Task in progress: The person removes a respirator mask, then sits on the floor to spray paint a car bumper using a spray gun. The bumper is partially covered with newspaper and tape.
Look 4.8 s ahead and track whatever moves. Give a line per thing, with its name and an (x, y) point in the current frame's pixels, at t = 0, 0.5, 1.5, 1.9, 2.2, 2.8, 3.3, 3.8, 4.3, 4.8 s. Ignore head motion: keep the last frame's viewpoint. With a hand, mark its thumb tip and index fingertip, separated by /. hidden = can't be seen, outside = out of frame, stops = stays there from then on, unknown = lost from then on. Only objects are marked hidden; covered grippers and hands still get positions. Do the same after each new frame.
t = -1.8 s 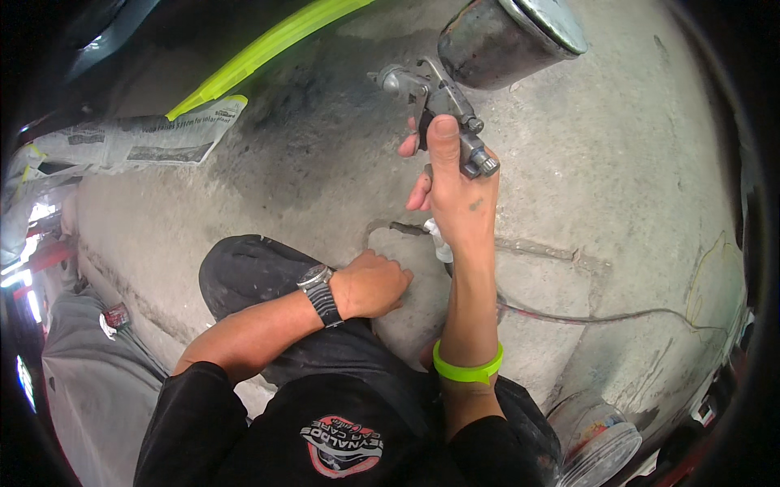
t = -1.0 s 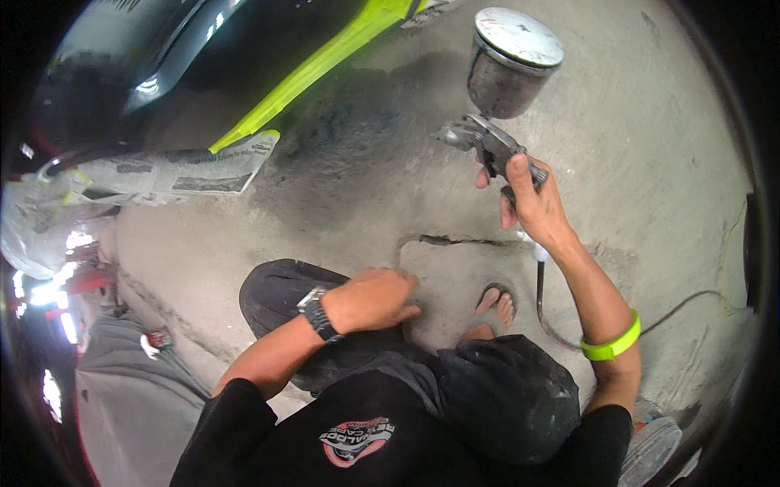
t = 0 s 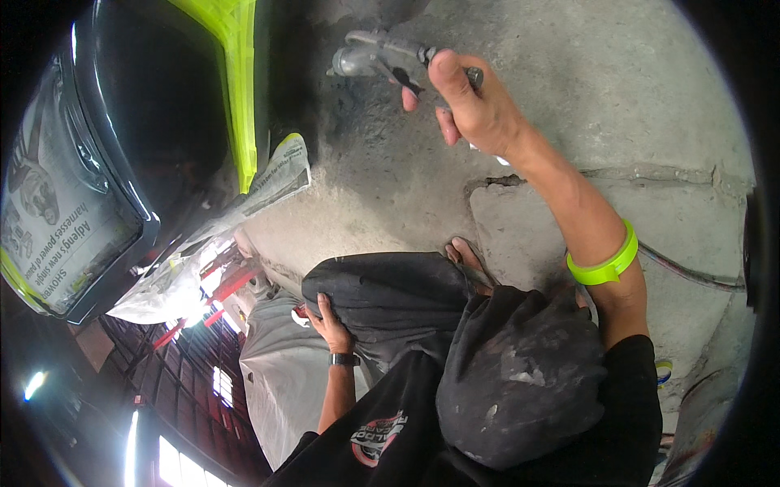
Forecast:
metal spray gun with paint cup: (400, 58) (403, 57) (422, 52) (427, 23) (407, 46) (415, 24) (386, 43) (327, 37) (360, 83) (361, 103)
left hand: (318, 300)/(308, 301) (319, 299)/(309, 300) (317, 301)/(312, 297) (317, 300)/(306, 301) (316, 301)/(308, 302) (319, 305)/(309, 303) (332, 307)/(305, 298) (352, 312)/(317, 293) (335, 317)/(319, 299) (330, 320)/(317, 302)
right hand: (435, 70)/(429, 114) (448, 70)/(432, 114) (474, 61)/(434, 105) (477, 29)/(426, 78) (458, 52)/(429, 105) (461, 37)/(425, 77) (398, 67)/(424, 104) (300, 114)/(396, 84) (343, 140)/(411, 141) (336, 170)/(405, 153)

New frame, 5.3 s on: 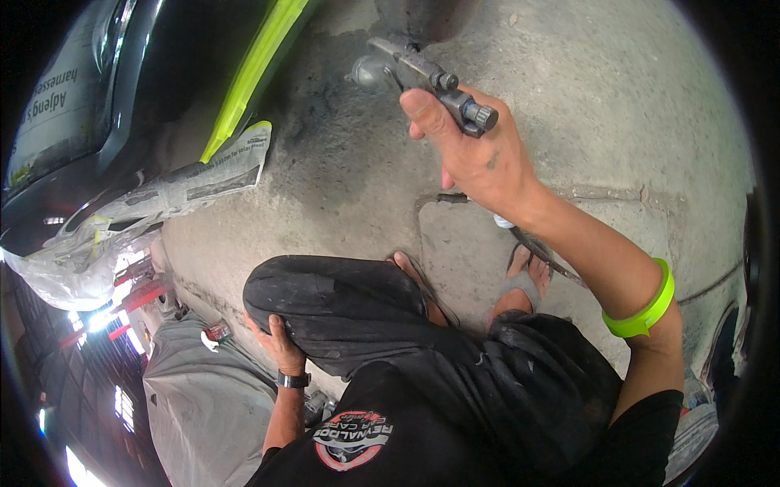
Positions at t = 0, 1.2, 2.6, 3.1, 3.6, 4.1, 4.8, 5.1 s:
metal spray gun with paint cup: (424, 73) (405, 77) (378, 75) (408, 52) (418, 49) (419, 49) (464, 13) (441, 32)
right hand: (405, 101)/(419, 126) (382, 110)/(407, 135) (359, 108)/(385, 136) (390, 75)/(396, 110) (407, 64)/(400, 97) (409, 64)/(403, 98) (453, 31)/(436, 64) (436, 42)/(424, 80)

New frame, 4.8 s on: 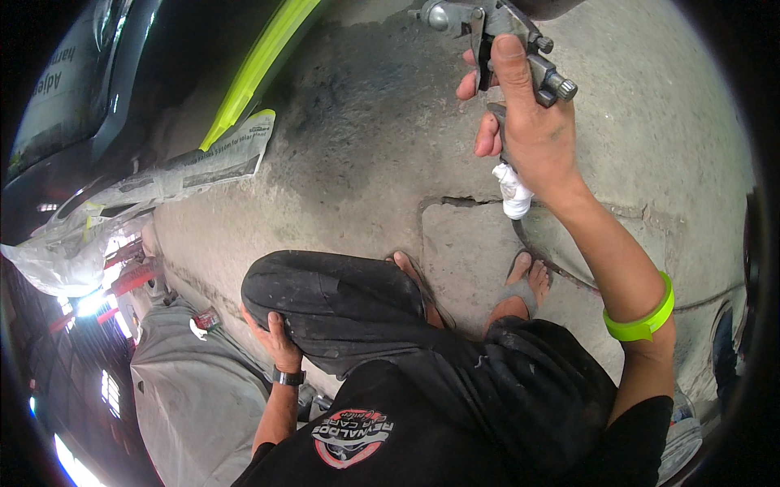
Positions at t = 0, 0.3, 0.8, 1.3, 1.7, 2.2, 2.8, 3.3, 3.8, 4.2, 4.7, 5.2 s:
metal spray gun with paint cup: (505, 24) (478, 40) (504, 29) (516, 27) (489, 55) (450, 89) (442, 85) (440, 87) (459, 67) (459, 66) (446, 78) (451, 74)
right hand: (497, 43)/(464, 70) (478, 52)/(450, 85) (502, 43)/(466, 72) (511, 41)/(474, 68) (488, 73)/(454, 94) (452, 107)/(433, 137) (439, 110)/(430, 136) (438, 108)/(422, 123) (450, 95)/(430, 109) (445, 93)/(425, 108) (438, 102)/(423, 118) (445, 98)/(429, 118)

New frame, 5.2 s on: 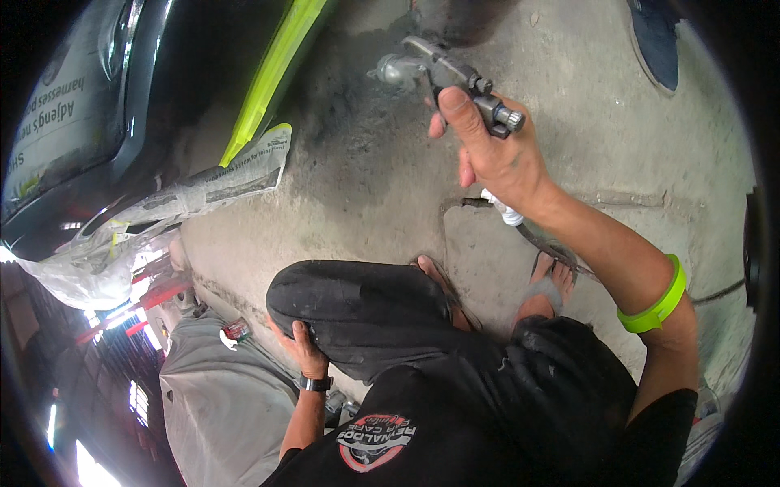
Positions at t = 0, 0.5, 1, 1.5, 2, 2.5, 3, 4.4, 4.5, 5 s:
metal spray gun with paint cup: (451, 73) (489, 66) (536, 161) (525, 179) (528, 175) (530, 180) (521, 182) (533, 174) (521, 146) (505, 66)
left hand: (294, 322)/(270, 304) (306, 286)/(276, 265) (323, 83)/(344, 44) (309, 61)/(319, 19) (300, 75)/(310, 33) (316, 37)/outside (291, 87)/(304, 47) (373, 45)/(417, 35) (416, 92)/(449, 110) (288, 302)/(262, 282)
right hand: (444, 98)/(436, 119) (472, 91)/(473, 123) (512, 207)/(508, 207) (506, 224)/(502, 212) (508, 220)/(507, 211) (512, 222)/(510, 209) (504, 227)/(502, 215) (514, 221)/(511, 200) (510, 188)/(507, 173) (533, 90)/(496, 124)

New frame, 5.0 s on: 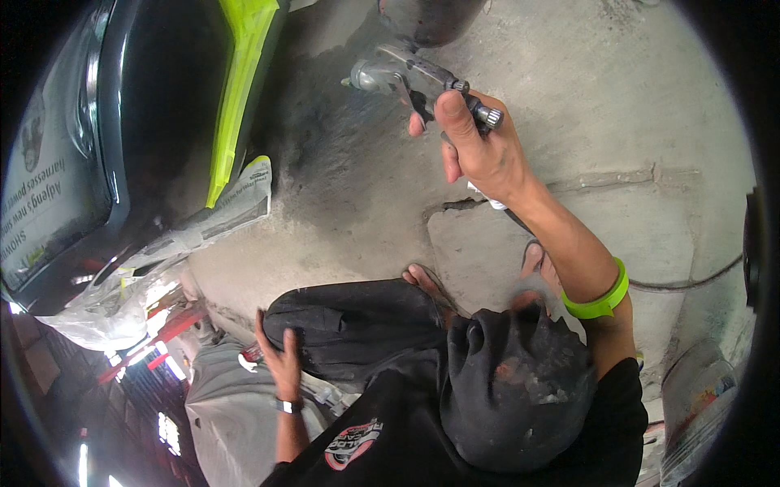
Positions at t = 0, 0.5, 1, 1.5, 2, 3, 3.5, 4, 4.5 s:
metal spray gun with paint cup: (424, 78) (429, 36) (404, 59) (417, 45) (432, 15) (415, 16) (418, 32) (431, 10) (435, 67)
left hand: (287, 327)/(261, 310) (288, 333)/(262, 330) stops
right hand: (446, 101)/(436, 137) (449, 50)/(430, 99) (427, 70)/(415, 116) (444, 50)/(423, 106) (432, 26)/(427, 64) (417, 31)/(415, 63) (420, 60)/(418, 84) (438, 28)/(427, 57) (447, 87)/(425, 105)

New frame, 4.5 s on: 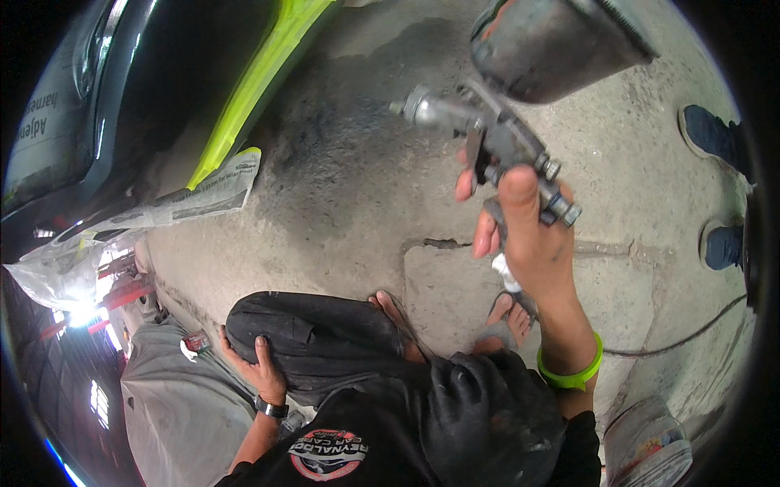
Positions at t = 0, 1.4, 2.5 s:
metal spray gun with paint cup: (502, 129) (428, 179) (465, 141)
right hand: (522, 162)/(468, 156) (423, 241)/(414, 215) (501, 163)/(438, 171)

